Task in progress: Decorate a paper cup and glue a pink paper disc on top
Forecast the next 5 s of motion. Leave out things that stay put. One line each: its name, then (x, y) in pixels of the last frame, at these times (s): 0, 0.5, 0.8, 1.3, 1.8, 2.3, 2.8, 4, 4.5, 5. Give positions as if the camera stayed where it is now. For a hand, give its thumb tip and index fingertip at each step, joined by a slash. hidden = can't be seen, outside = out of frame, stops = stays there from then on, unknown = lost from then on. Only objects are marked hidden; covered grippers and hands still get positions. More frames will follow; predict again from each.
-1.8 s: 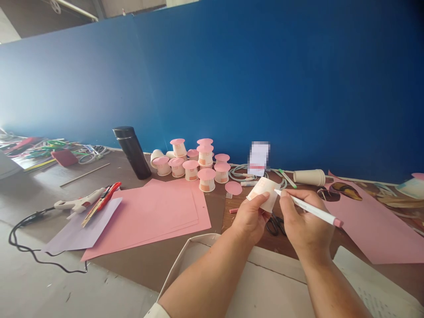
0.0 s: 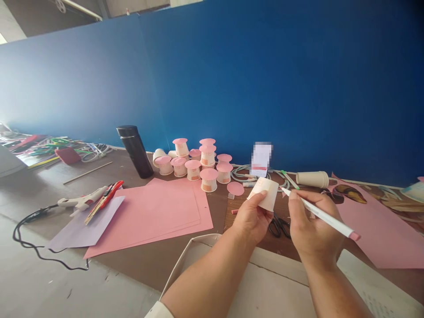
white paper cup: (265, 193) (268, 194) (275, 198) (277, 197) (270, 193) (270, 193) (270, 193) stops
white marker with pink end: (320, 214) (323, 210) (307, 199) (309, 201) (316, 211) (317, 209) (317, 209) (321, 209) stops
left hand: (266, 190)/(264, 187) (263, 190)/(264, 188) (268, 192)/(271, 191) (289, 200)/(283, 194) (280, 198)/(272, 193) (281, 198)/(273, 192) (283, 199)/(276, 193) (284, 198)/(280, 191) stops
right hand: (292, 193)/(293, 194) (302, 187)/(300, 183) (292, 184)/(294, 181) (290, 185)/(287, 185) (297, 191)/(292, 187) (293, 192)/(294, 193) stops

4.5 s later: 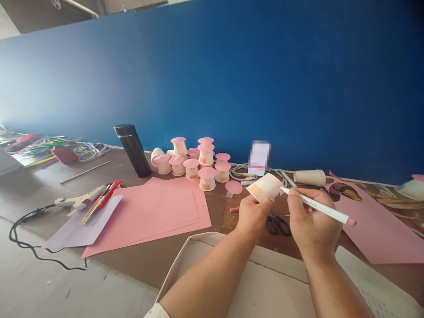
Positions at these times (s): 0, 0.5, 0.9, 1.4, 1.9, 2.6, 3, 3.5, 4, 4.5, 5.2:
white marker with pink end: (318, 206) (318, 206) (316, 206) (315, 206) (314, 206) (312, 206) (312, 205) (310, 205) (309, 205) (307, 206) (303, 206)
left hand: (279, 196)/(277, 189) (278, 196)/(276, 188) (278, 196)/(272, 190) (274, 196)/(270, 190) (271, 196)/(269, 189) (268, 196)/(267, 188) stops
right hand: (292, 189)/(294, 193) (291, 189)/(293, 192) (291, 189)/(294, 192) (289, 190)/(292, 193) (287, 190)/(290, 193) (286, 190)/(289, 193) (287, 191)/(289, 193) (286, 190)/(288, 193) (285, 191)/(287, 194) (283, 193)/(284, 195) (280, 194)/(281, 195)

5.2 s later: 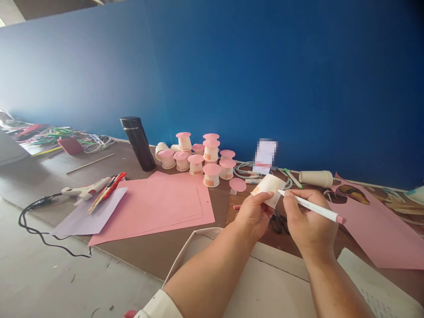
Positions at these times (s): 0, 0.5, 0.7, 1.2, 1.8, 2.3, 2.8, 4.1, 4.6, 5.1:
white marker with pink end: (312, 207) (329, 213) (325, 212) (310, 209) (316, 208) (316, 208) (314, 208) stops
left hand: (273, 193)/(270, 187) (273, 193)/(270, 186) (275, 193)/(274, 186) (278, 193)/(275, 189) (275, 192)/(272, 185) (275, 192)/(272, 185) (274, 193)/(272, 186) (283, 193)/(276, 188) (279, 193)/(275, 189) (276, 193)/(274, 187)
right hand: (288, 193)/(289, 194) (300, 191)/(300, 194) (298, 192)/(298, 193) (284, 192)/(287, 193) (291, 192)/(292, 193) (291, 192)/(292, 193) (290, 192)/(291, 195) stops

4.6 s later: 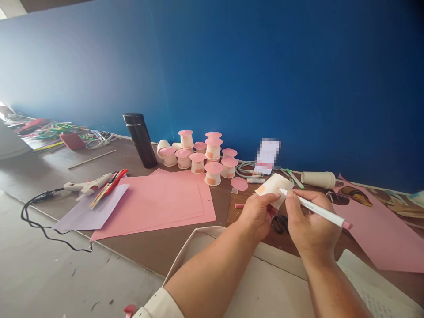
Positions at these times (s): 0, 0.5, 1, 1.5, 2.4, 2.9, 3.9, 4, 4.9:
white marker with pink end: (315, 208) (315, 208) (315, 208) (315, 208) (328, 209) (327, 209) (323, 208) (322, 208) (334, 213)
right hand: (290, 192)/(292, 195) (291, 193)/(292, 194) (291, 192)/(292, 195) (292, 192)/(293, 194) (300, 190)/(302, 193) (299, 191)/(301, 193) (297, 192)/(297, 194) (296, 192)/(296, 194) (304, 191)/(304, 194)

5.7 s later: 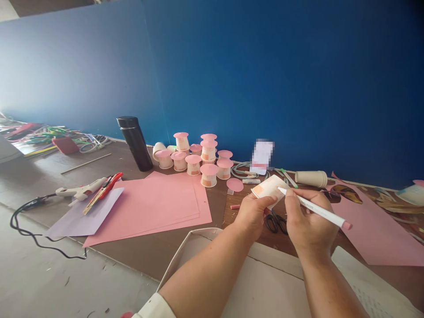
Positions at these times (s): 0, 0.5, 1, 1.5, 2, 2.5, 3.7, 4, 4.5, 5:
white paper cup: (270, 190) (267, 189) (266, 189) (265, 189) (267, 189) (267, 188) (257, 176) (260, 177) (267, 178) (269, 179)
white marker with pink end: (315, 208) (314, 207) (312, 207) (311, 206) (316, 203) (292, 197) (303, 199) (299, 202) stops
left hand: (279, 196)/(275, 189) (276, 194)/(271, 188) (272, 193)/(269, 187) (270, 193)/(267, 187) (267, 191)/(265, 184) (267, 190)/(268, 184) (261, 184)/(260, 187) (268, 185)/(265, 189) (274, 186)/(272, 191) (276, 187)/(274, 192)
right hand: (290, 191)/(290, 192) (288, 192)/(291, 193) (288, 191)/(289, 193) (287, 191)/(288, 193) (304, 185)/(301, 178) (277, 188)/(276, 177) (288, 188)/(283, 181) (279, 191)/(277, 189) stops

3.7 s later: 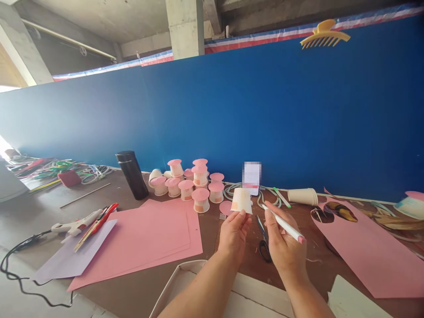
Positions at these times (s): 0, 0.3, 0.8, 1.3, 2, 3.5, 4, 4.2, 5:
white paper cup: (242, 201) (244, 201) (250, 203) stops
white marker with pink end: (284, 223) (281, 226) (281, 224) (279, 223) (293, 227) (284, 224) (282, 222) (292, 224) (284, 222)
left hand: (246, 209)/(246, 211) (251, 209)/(251, 213) (255, 211)/(257, 215) (256, 212)/(258, 216) (254, 212)/(255, 216) (253, 211)/(256, 215) (253, 210)/(256, 215) (250, 209)/(252, 214) (251, 209)/(253, 215)
right hand: (268, 212)/(266, 204) (261, 215)/(261, 213) (260, 215)/(260, 214) (260, 215)/(260, 215) (268, 214)/(269, 213) (263, 214)/(264, 214) (262, 215)/(263, 214) (267, 213)/(268, 213) (263, 214)/(265, 214)

